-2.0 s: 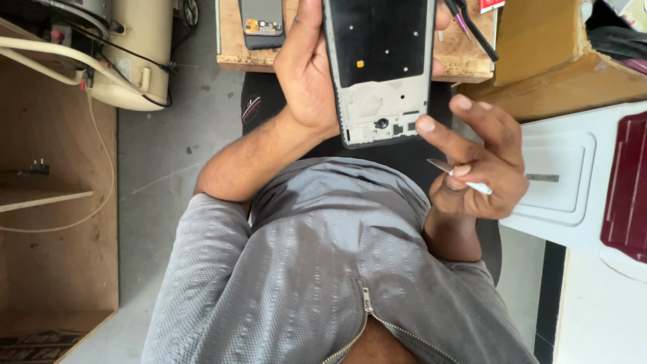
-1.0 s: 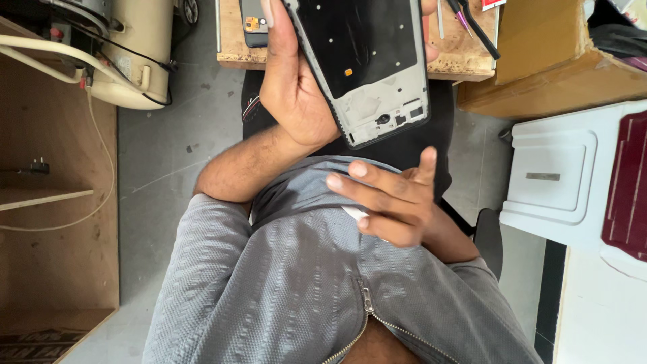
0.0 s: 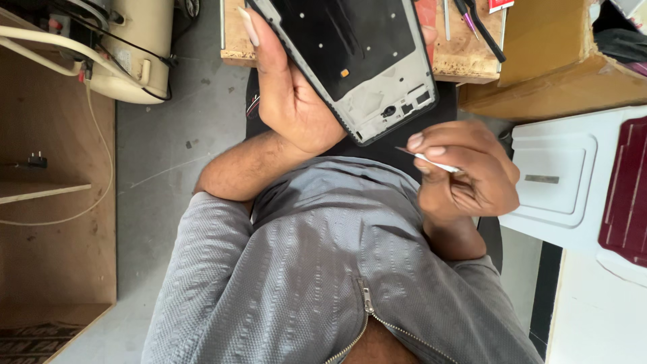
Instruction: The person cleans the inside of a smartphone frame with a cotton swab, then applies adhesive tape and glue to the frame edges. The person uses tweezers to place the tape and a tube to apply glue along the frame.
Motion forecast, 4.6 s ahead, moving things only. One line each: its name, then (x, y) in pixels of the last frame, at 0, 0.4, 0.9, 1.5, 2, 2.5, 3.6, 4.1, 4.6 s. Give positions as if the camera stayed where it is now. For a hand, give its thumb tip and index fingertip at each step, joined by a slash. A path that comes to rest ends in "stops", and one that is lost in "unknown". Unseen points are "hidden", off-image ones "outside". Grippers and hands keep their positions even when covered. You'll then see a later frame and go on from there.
smartphone mid-frame: (350, 56) (369, 59) (377, 60) (382, 58) (383, 59) (273, 52) (361, 32) (349, 60) (314, 47)
small blade with white handle: (430, 161) (395, 153) (385, 153) (388, 150) (401, 151) (469, 150) (415, 2) stops
black cleaning brush: (485, 33) (485, 33) (485, 33) (485, 33) (485, 33) (485, 33) outside outside (363, 23)
left hand: (254, 29)/(377, 30) (281, 33)/(386, 28) (285, 20)/(400, 21) (296, 12)/(401, 32) (298, 10)/(397, 29) (241, 43)/outside outside (320, 34)/(339, 20) (291, 30)/(309, 15)
right hand: (418, 144)/(435, 147) (382, 134)/(396, 136) (370, 141)/(386, 137) (379, 126)/(393, 137) (393, 127)/(406, 141) (468, 131)/(485, 137) (501, 19)/outside (412, 3)/outside (381, 64)/(373, 25)

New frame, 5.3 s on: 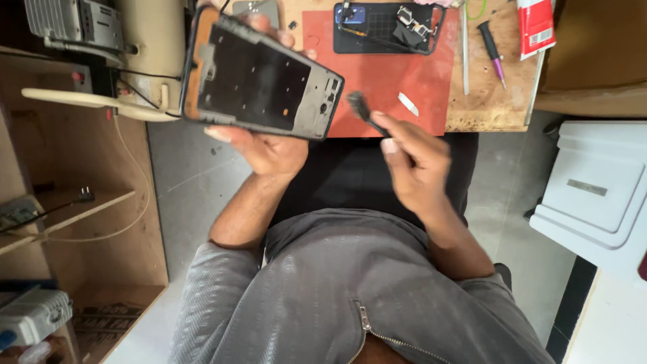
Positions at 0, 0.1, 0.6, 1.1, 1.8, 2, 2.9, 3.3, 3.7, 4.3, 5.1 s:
smartphone mid-frame: (261, 79) (250, 88) (314, 113) (306, 148) (319, 129) (337, 108) (368, 69) stops
black cleaning brush: (372, 117) (336, 161) (326, 156) (320, 174) (374, 148) (513, 100) (390, 77) (389, 77) (440, 48) (477, 34) (482, 66)
left hand: (209, 142)/(237, 43) (202, 150)/(219, 40) (280, 150)/(322, 89) (284, 194)/(310, 110) (276, 169)/(335, 89) (301, 141)/(342, 75) unknown
right hand: (388, 141)/(380, 118) (362, 174)/(351, 156) (346, 162)/(335, 147) (345, 168)/(328, 163) (401, 135)/(398, 136) (469, 104)/(477, 86) (388, 94)/(387, 76) (390, 84)/(392, 66) (444, 63)/(441, 46) (452, 68)/(456, 52) (400, 110)/(401, 90)

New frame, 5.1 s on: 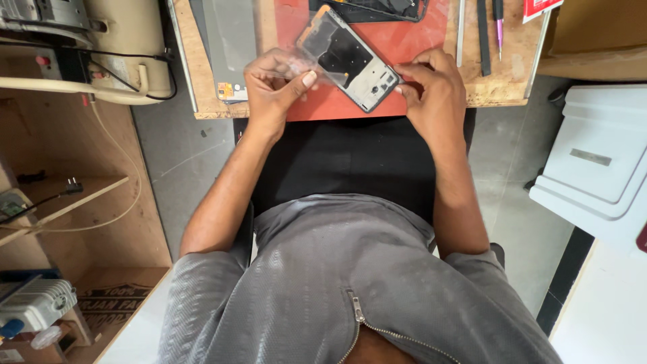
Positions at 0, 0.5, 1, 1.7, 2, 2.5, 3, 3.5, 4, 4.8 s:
small blade with white handle: (398, 89) (395, 72) (457, 55) (465, 71) (475, 59) (439, 62) (437, 65) (438, 65) (436, 65) (433, 72)
clear plastic film sheet: (308, 45) (318, 44) (371, 39) (416, 52) (418, 49) (417, 51) (418, 58) (414, 58) (414, 61) (439, 52)
left hand: (310, 74)/(301, 71) (308, 73)/(308, 65) (366, 70)/(365, 60) (410, 49)/(412, 38) (406, 53)/(398, 49) (406, 59)/(407, 51) (409, 60)/(405, 56) (407, 61)/(402, 58) (405, 61)/(404, 59) (419, 57)/(417, 49)
right hand: (397, 88)/(397, 65) (398, 77)/(402, 63) (453, 64)/(454, 55) (464, 78)/(465, 61) (468, 67)/(472, 58) (433, 69)/(436, 65) (429, 73)/(434, 69) (432, 73)/(436, 69) (427, 75)/(431, 73) (423, 75)/(426, 78)

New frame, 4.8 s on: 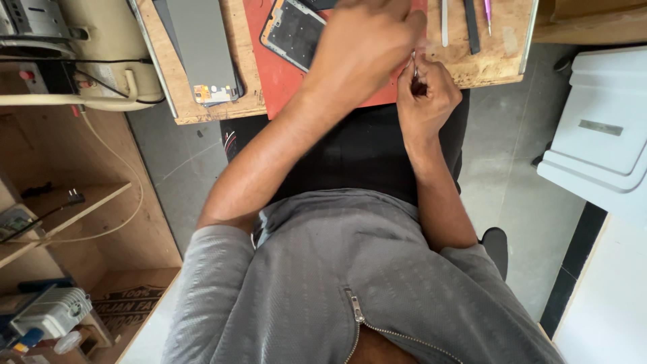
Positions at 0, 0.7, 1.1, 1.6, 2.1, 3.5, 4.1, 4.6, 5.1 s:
small blade with white handle: (413, 59) hidden hidden hidden hidden (458, 24) hidden hidden hidden
clear plastic film sheet: (421, 35) (405, 27) (410, 21) (499, 69) (497, 42) outside hidden hidden hidden
small strip of clear tape: hidden hidden hidden hidden hidden (396, 47) (476, 101) (545, 147) (343, 59)
left hand: (399, 42)/(396, 34) (401, 48)/(395, 47) (410, 52)/(409, 44) (483, 104)/(482, 96) (486, 73)/(499, 55) (379, 17)/outside (531, 140)/(537, 123) (540, 146)/(546, 136) (348, 53)/(340, 22)
right hand: (409, 60)/(413, 62) (410, 62)/(417, 72) (409, 63)/(416, 70) (471, 112)/(473, 135) (468, 108)/(470, 123) (462, 36)/(470, 24) (572, 154)/(582, 143) (556, 147)/(557, 143) (375, 62)/(371, 60)

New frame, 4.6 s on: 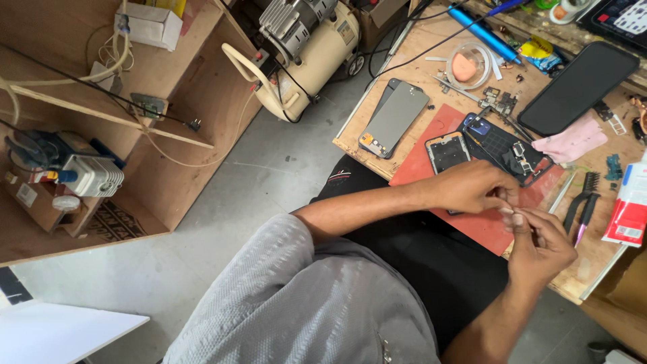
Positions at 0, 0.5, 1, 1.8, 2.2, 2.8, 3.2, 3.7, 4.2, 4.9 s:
small strip of clear tape: (508, 209) (395, 110) (397, 113) (347, 92) (368, 108) (399, 122) (399, 126) (389, 125) (305, 139) (347, 127)
metal tweezers: (562, 192) (562, 192) (562, 192) (562, 192) (562, 192) (562, 192) (562, 192) (562, 192) (562, 192) (496, 63)
left hand: (505, 209)/(509, 203) (395, 108)/(396, 89) (396, 131)/(399, 99) (337, 97)/(351, 66) (374, 115)/(367, 92) (379, 128)/(395, 116) (400, 138)/(400, 120) (384, 140)/(379, 113) (305, 161)/(300, 114) (339, 144)/(341, 99)
right hand: (516, 214)/(516, 211) (409, 118)/(404, 117) (410, 98)/(403, 97) (356, 113)/(356, 106) (373, 105)/(370, 94) (404, 118)/(402, 113) (406, 120)/(401, 118) (406, 112)/(403, 116) (294, 163)/(294, 155) (490, 67)/(496, 69)

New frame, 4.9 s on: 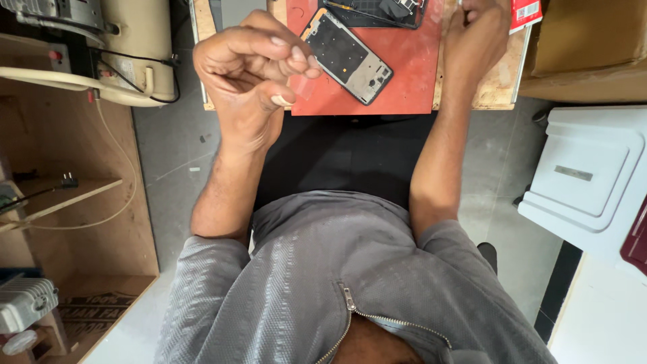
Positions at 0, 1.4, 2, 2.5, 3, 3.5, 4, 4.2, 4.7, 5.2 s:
small strip of clear tape: (288, 79) (328, 82) (329, 81) (329, 82) (329, 81) (329, 82) stops
metal tweezers: (460, 5) (347, 68) (345, 69) (348, 68) (353, 69) (351, 70) (353, 69) stops
left hand: (284, 100)/(281, 52) (327, 90)/(329, 51) (328, 88)/(330, 51) (328, 87)/(330, 51) (328, 87)/(330, 52) (330, 89)/(332, 54) (328, 89)/(332, 55) (328, 90)/(332, 56) (330, 92)/(334, 58) (333, 94)/(337, 60)
right hand: (460, 16)/(465, 16) (366, 74)/(380, 58) (368, 70)/(379, 59) (368, 69)/(376, 59) (369, 75)/(381, 61) (368, 75)/(380, 61) (369, 74)/(381, 61) (371, 70)/(385, 58) (368, 78)/(381, 65) (370, 73)/(384, 65)

